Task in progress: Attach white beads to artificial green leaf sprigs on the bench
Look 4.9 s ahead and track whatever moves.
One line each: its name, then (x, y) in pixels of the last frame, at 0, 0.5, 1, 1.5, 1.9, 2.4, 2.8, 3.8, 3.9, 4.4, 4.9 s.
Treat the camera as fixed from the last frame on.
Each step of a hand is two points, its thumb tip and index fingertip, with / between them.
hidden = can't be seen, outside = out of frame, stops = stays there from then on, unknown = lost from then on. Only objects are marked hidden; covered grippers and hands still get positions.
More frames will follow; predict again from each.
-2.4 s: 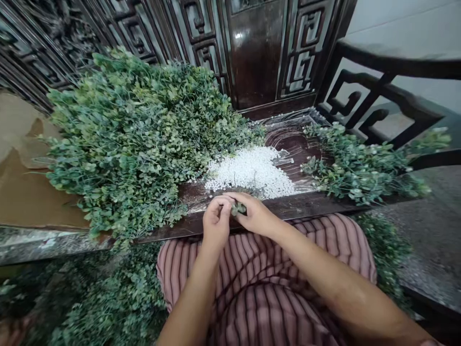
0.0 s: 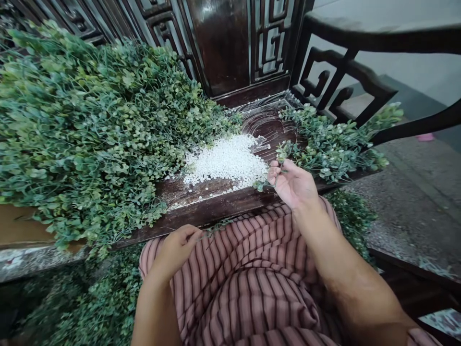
green leaf sprig: (272, 173) (263, 174) (263, 182) (261, 196) (253, 195) (250, 196) (252, 200) (255, 208) stops
right hand: (278, 160)/(283, 162) (273, 154)/(269, 164) (261, 163)/(259, 172) (255, 183)/(256, 193) (251, 186)/(251, 196) (246, 191)/(247, 199) (244, 201)/(246, 208) (248, 210)/(249, 216) (247, 211)/(248, 217) (249, 212)/(251, 218) (249, 211)/(252, 218)

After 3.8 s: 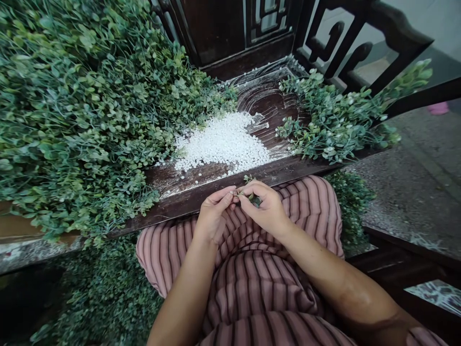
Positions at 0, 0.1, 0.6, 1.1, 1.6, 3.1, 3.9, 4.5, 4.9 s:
green leaf sprig: (249, 194) (249, 195) (248, 196) (249, 196) (249, 194) (235, 187) (236, 191) (241, 194) (240, 206)
left hand: (236, 195)/(232, 190) (236, 194)/(231, 190) (238, 194)/(233, 191) (238, 193)/(234, 190) (241, 191)/(238, 188) (248, 185)/(239, 189) (207, 167)/(209, 163) (213, 167)/(212, 167) (232, 188)/(229, 185)
right hand: (242, 197)/(243, 203) (241, 197)/(242, 204) (243, 198)/(245, 205) (243, 197)/(246, 205) (243, 194)/(244, 202) (234, 181)/(231, 172) (238, 170)/(237, 171) (241, 175)/(237, 182) (239, 189)/(237, 200)

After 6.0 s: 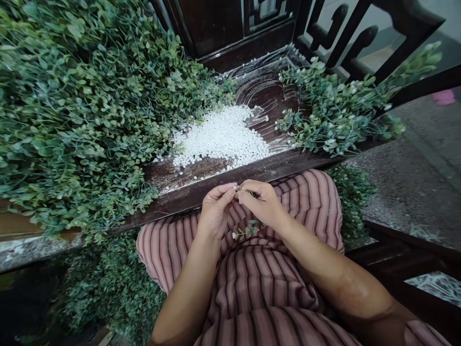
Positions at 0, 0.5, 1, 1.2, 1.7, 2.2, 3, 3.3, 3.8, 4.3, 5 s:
green leaf sprig: (246, 215) (244, 213) (248, 207) (243, 202) (238, 209) (251, 213) (245, 216) (245, 216) (248, 217) (251, 220) (248, 218)
left hand: (238, 190)/(233, 187) (237, 186)/(235, 182) (246, 189)/(246, 189) (243, 191)/(244, 188) (232, 191)/(230, 193) (195, 176)/(196, 175) (230, 191)/(228, 188) (232, 192)/(230, 188) (233, 194)/(232, 190) (234, 195)/(234, 191) (238, 194)/(238, 191)
right hand: (241, 194)/(247, 206) (240, 188)/(244, 200) (254, 190)/(250, 209) (268, 171)/(259, 189) (234, 182)/(236, 187) (233, 181)/(235, 186) (234, 191)/(234, 201) (234, 192)/(235, 201) (235, 193)/(238, 201) (236, 192)/(241, 200) (235, 193)/(242, 202)

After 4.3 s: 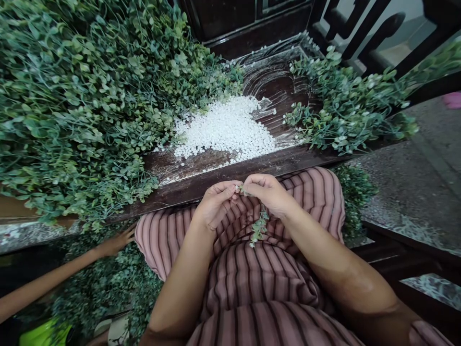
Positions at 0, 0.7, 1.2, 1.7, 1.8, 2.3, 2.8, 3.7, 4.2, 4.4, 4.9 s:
green leaf sprig: (256, 215) (252, 213) (255, 219) (270, 191) (308, 151) hidden hidden hidden hidden hidden hidden
green leaf sprig: hidden hidden hidden hidden hidden (176, 137) (150, 122) (228, 169) (239, 170) (238, 177) (233, 178)
white bead: (237, 187) (238, 189) (241, 194) (257, 164) hidden hidden hidden hidden hidden hidden hidden
left hand: (239, 189)/(239, 185) (243, 188)/(243, 185) (243, 192)/(242, 191) (233, 177)/(232, 174) (217, 173)/(216, 171) (178, 147)/(176, 139) (143, 121)/(143, 119) (219, 168)/(213, 172) (203, 161)/(203, 154) (202, 152)/(207, 150) (202, 155)/(205, 150)
right hand: (241, 186)/(246, 194) (240, 187)/(246, 197) (239, 190)/(245, 199) (257, 165)/(258, 172) (310, 113)/(306, 121) (285, 152)/(282, 150) (266, 161)/(262, 162) (237, 157)/(239, 160) (242, 157)/(244, 165) (236, 164)/(238, 170) (235, 167)/(236, 176)

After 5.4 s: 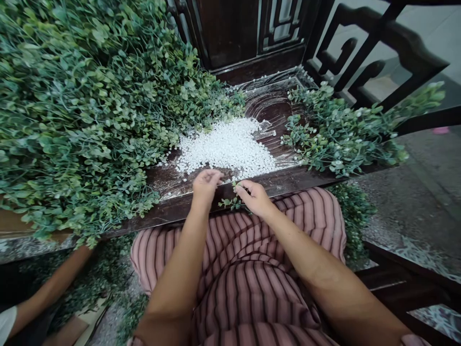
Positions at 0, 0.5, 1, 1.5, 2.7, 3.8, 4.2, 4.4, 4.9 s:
green leaf sprig: (233, 198) (235, 200) (234, 202) (234, 201) (236, 200) (238, 197) (238, 195) (236, 194) (241, 192)
left hand: (221, 173)/(220, 174) (234, 188)/(232, 184) (234, 190)/(231, 185) (233, 188)/(230, 185) (232, 189)/(232, 186) (232, 188)/(232, 184) (232, 187)/(232, 183) (227, 190)/(223, 182) (235, 194)/(229, 186)
right hand: (236, 188)/(237, 196) (236, 191)/(239, 201) (236, 193)/(240, 201) (236, 193)/(242, 202) (237, 191)/(238, 199) (236, 190)/(237, 198) (236, 188)/(236, 194) (237, 184)/(237, 191) (232, 196)/(232, 192)

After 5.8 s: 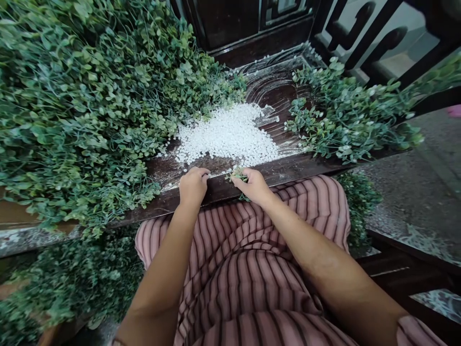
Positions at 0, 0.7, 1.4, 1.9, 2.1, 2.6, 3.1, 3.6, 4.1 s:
white bead: hidden (226, 178) (232, 176) (231, 172) stops
left hand: (207, 175)/(212, 175) (227, 179)/(224, 175) (233, 175)/(229, 175) (229, 175)/(227, 174) (230, 174)/(227, 174) (230, 175)/(228, 174) (231, 174)/(228, 173) (232, 173)/(228, 172) (236, 174)/(231, 174)

